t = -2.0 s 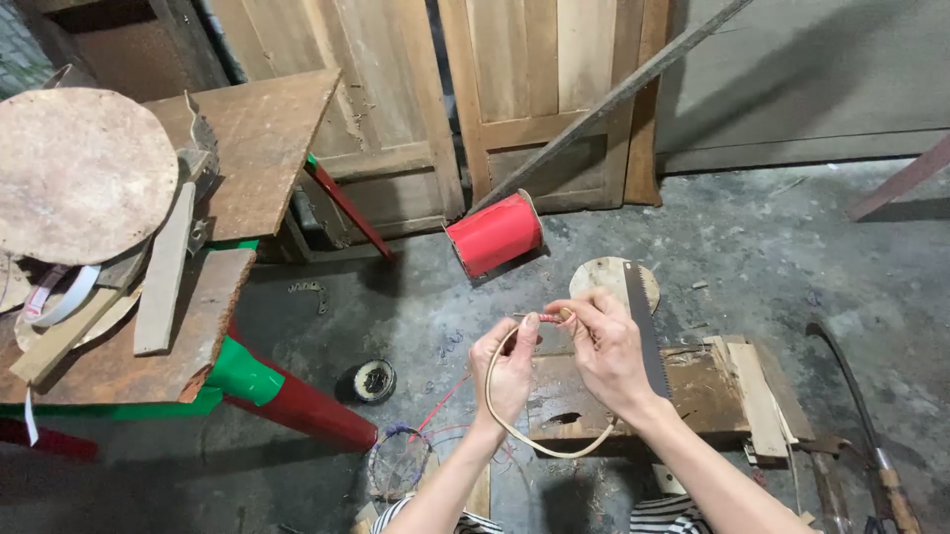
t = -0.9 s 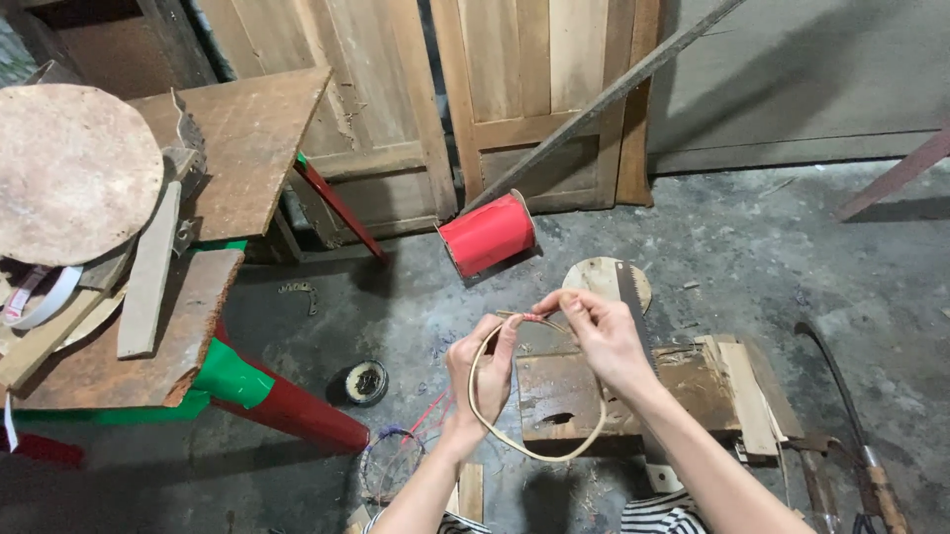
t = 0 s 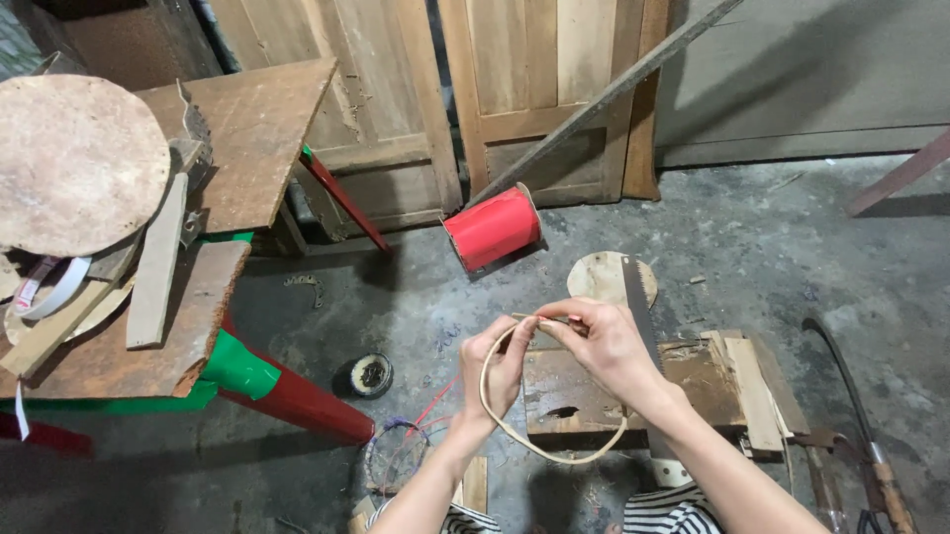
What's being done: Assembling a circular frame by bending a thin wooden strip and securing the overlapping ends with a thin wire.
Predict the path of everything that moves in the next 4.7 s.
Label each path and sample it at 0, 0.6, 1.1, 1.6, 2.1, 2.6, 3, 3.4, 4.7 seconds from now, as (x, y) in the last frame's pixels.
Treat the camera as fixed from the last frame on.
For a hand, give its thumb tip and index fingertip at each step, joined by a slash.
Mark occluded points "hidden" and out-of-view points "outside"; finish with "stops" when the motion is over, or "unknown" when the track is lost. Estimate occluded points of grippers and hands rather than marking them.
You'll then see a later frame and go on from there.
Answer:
thin wooden strip hoop: (554, 389) (547, 384) (550, 387) (541, 393) (569, 358) (555, 369) (562, 373) (553, 411) (579, 354)
thin red binding string: (441, 398) (451, 387) (452, 382) (450, 382) (530, 350) (454, 375) (457, 374) (489, 403) (526, 402)
left hand: (536, 318)/(530, 348) (532, 330)/(544, 336) (532, 333)/(543, 340) (515, 323)/(541, 340) (503, 351)/(513, 346) (542, 349)/(531, 325) (540, 336)/(539, 340) (515, 320)/(503, 338) (524, 361)/(510, 370)
right hand: (548, 333)/(534, 318) (552, 320)/(541, 311) (549, 327)/(544, 318) (546, 331)/(539, 325) (582, 313)/(578, 298) (570, 332)/(563, 313) (566, 330)/(568, 330) (544, 345)/(544, 356) (594, 301)/(583, 299)

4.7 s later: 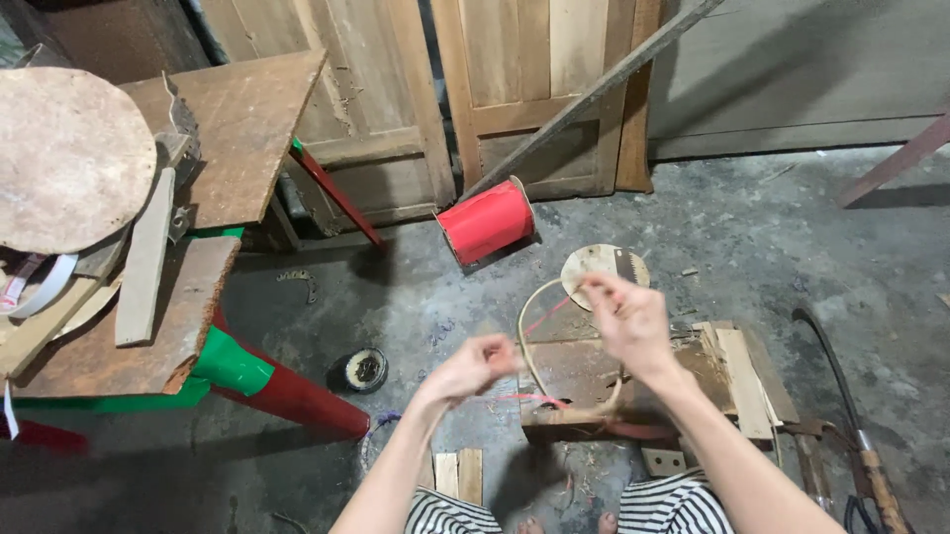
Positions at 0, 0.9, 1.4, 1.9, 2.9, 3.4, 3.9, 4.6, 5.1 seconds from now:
thin wooden strip hoop: (572, 347) (622, 310) (587, 319) (544, 354) (551, 379) (545, 406) (556, 361) (579, 330) (635, 290)
thin red binding string: (520, 395) (501, 354) (491, 333) (462, 371) (439, 381) (488, 392) (523, 440) (534, 337) (499, 366)
right hand: (586, 293)/(576, 292) (657, 272)/(654, 268) (613, 272)/(610, 271) (555, 301)/(550, 294) (551, 324)/(547, 331) (538, 344)/(534, 349) (558, 315)/(547, 311) (596, 294)/(587, 286) (667, 274)/(663, 269)

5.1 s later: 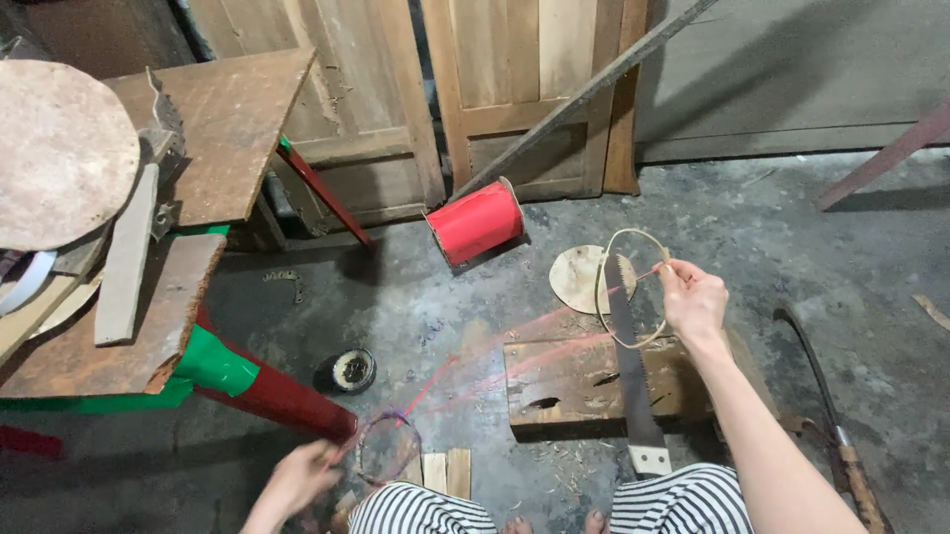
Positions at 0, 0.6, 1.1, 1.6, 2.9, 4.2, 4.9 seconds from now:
thin wooden strip hoop: (634, 288) (564, 319) (542, 347) (541, 359) (551, 371) (541, 352) (534, 364)
thin red binding string: (497, 363) (455, 357) (453, 359) (467, 388) (519, 437) (570, 446) (539, 433)
left hand: (332, 475)/(335, 458) (324, 467)/(322, 445) (552, 323)/(553, 306) (542, 327)/(549, 341) (526, 312)/(506, 341) (529, 306)/(526, 353) (532, 322)/(540, 319)
right hand: (665, 272)/(661, 267) (592, 274)/(589, 272) (561, 299)/(555, 294) (557, 308)/(548, 303) (552, 313)/(544, 312) (551, 306)/(541, 299) (548, 311)/(537, 303)

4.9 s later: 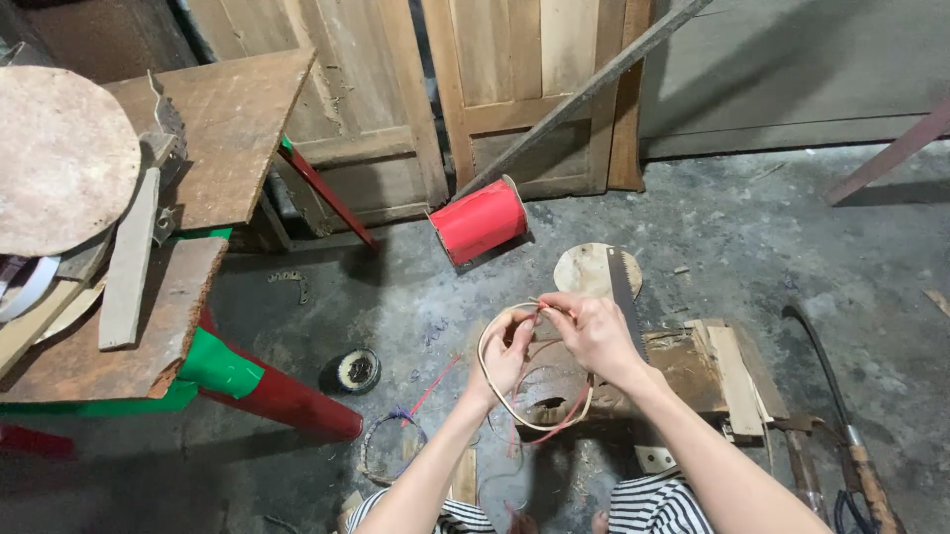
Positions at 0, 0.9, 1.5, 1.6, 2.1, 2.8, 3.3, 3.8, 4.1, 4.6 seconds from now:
left hand: (533, 324)/(541, 321) (522, 306)/(527, 339) (515, 302)/(531, 323) (518, 302)/(534, 320) (502, 296)/(525, 301) (504, 297)/(528, 302) (517, 303)/(536, 309) (521, 305)/(541, 311) (513, 300)/(532, 309) (512, 300)/(533, 308)
right hand: (550, 313)/(538, 305) (543, 318)/(530, 305) (569, 300)/(543, 279) (572, 291)/(548, 269) (566, 282)/(545, 271) (582, 265)/(561, 301) (544, 316)/(538, 297) (557, 294)/(539, 298) (566, 312)/(541, 289) (568, 281)/(544, 275)

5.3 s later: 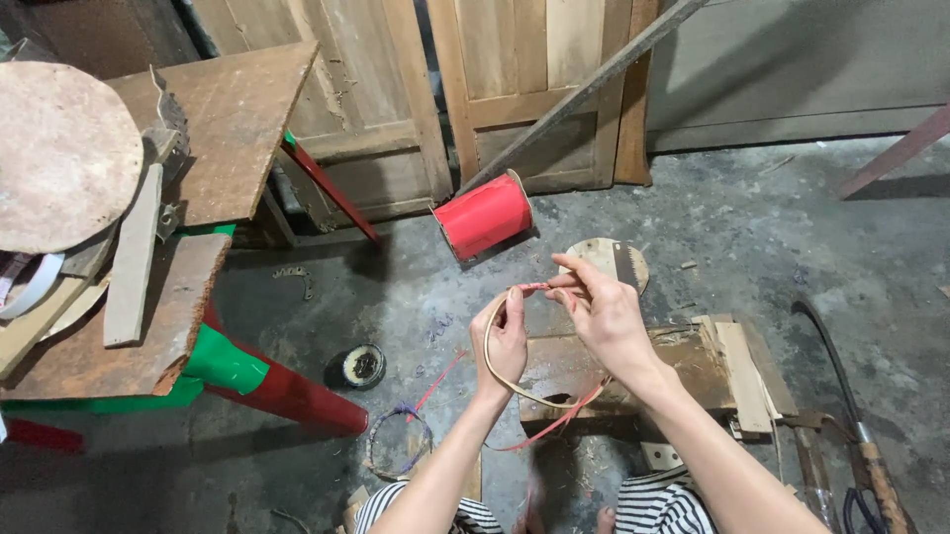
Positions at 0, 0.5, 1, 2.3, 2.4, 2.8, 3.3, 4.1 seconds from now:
thin wooden strip hoop: (546, 347) (550, 352) (552, 358) (539, 361) (538, 361) (527, 363) (519, 364) (531, 371)
thin red binding string: (552, 426) (557, 431) (556, 435) (545, 432) (539, 429) (534, 440) (531, 444) (540, 451)
left hand: (515, 291)/(535, 291) (519, 293)/(539, 292) (534, 296)/(553, 300) (520, 296)/(543, 313) (517, 298)/(538, 314) (504, 298)/(535, 306) (495, 294)/(532, 305) (511, 298)/(542, 318)
right hand: (560, 288)/(550, 262) (571, 280)/(558, 280) (576, 292)/(568, 290) (543, 311)/(536, 310) (543, 317)/(538, 316) (531, 336)/(534, 339) (527, 344)/(524, 343) (554, 326)/(536, 301)

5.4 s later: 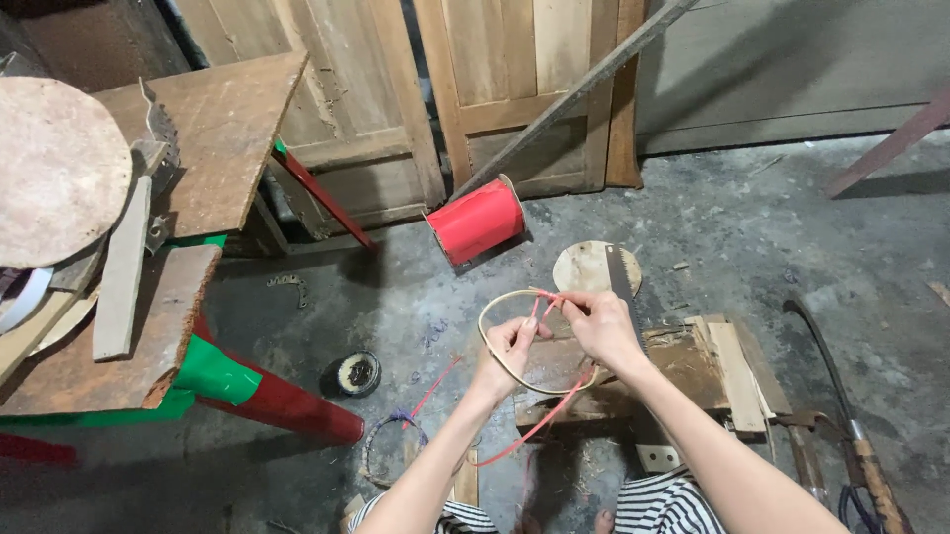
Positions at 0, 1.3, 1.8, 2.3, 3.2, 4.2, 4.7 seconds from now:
thin wooden strip hoop: (540, 341) (612, 276) (589, 283) (557, 299) (537, 324) (540, 332) (540, 338)
thin red binding string: (543, 418) (550, 362) (487, 380) (478, 309) (549, 297) (544, 303) (544, 310)
left hand: (531, 322)/(549, 335) (496, 384)/(498, 393) unknown
right hand: (567, 308)/(557, 302) (645, 261)/(634, 257) (641, 250)/(628, 238) (605, 257)/(587, 241) (572, 282)/(551, 268) (567, 288)/(550, 278) (563, 292)/(548, 283)

